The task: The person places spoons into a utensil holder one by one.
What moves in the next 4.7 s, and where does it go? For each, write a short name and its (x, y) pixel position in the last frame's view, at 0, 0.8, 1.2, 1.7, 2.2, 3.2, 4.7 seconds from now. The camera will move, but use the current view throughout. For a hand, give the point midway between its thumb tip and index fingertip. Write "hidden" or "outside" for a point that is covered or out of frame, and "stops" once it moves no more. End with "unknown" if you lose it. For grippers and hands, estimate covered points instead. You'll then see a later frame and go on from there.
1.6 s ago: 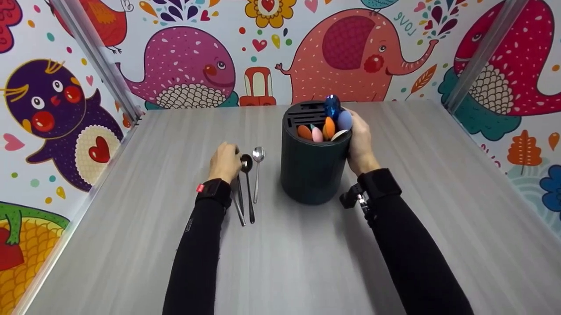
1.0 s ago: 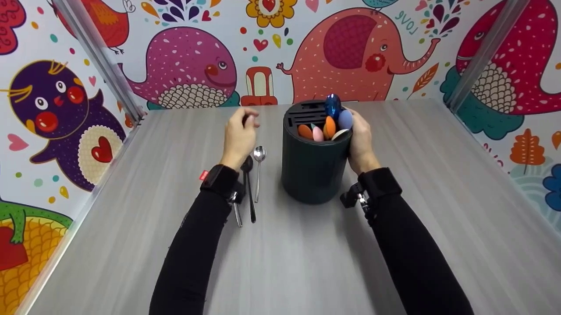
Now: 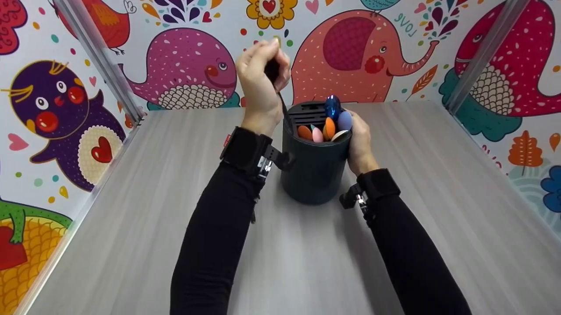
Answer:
left hand: (277, 59) (311, 105) (312, 114) (297, 106) (240, 132) (229, 174) (263, 96)

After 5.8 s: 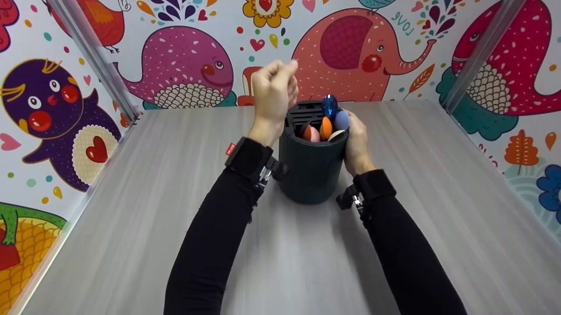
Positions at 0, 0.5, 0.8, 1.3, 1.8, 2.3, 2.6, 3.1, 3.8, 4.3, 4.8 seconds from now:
long black spoon: (246, 195) (246, 195) (246, 195) (246, 195) (246, 195) (248, 187) (248, 188) (243, 211) (200, 200) (253, 130) (259, 103)
left hand: (290, 78) (306, 105) (308, 101) (283, 100) (248, 129) (246, 157) (245, 163) (244, 167) (251, 155) (259, 133) (268, 102)

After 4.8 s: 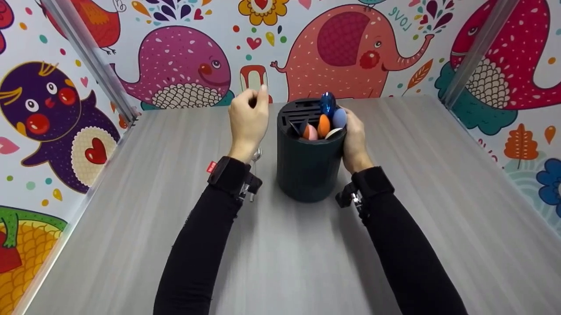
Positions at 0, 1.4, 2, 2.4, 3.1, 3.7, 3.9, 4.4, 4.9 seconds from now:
long black spoon: (253, 102) (270, 91) (282, 96) (290, 106) (299, 122) (290, 115) stops
left hand: (265, 101) (255, 35) (273, 38) (284, 56) (304, 97) (289, 97) (278, 94) (261, 120) unknown

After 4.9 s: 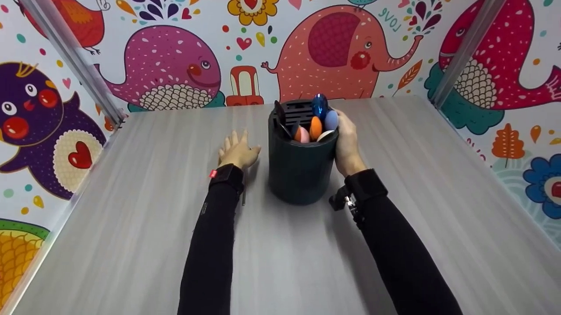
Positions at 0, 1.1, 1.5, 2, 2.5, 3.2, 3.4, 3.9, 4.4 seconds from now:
long silver spoon: (244, 196) (240, 208) (245, 208) hidden hidden (252, 151) (260, 142) (271, 34) (282, 98)

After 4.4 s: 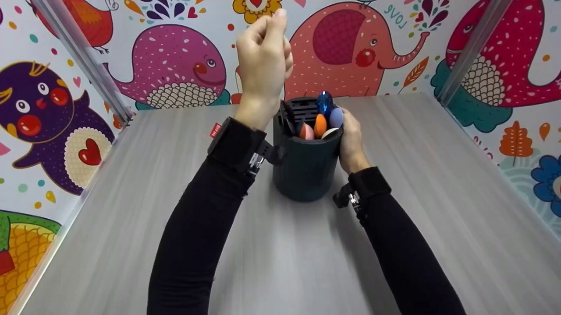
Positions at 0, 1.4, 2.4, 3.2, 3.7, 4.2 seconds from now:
long silver spoon: (284, 94) hidden (296, 119) stops
left hand: (280, 37) (293, 85) (292, 107) (283, 117) (283, 118) unknown

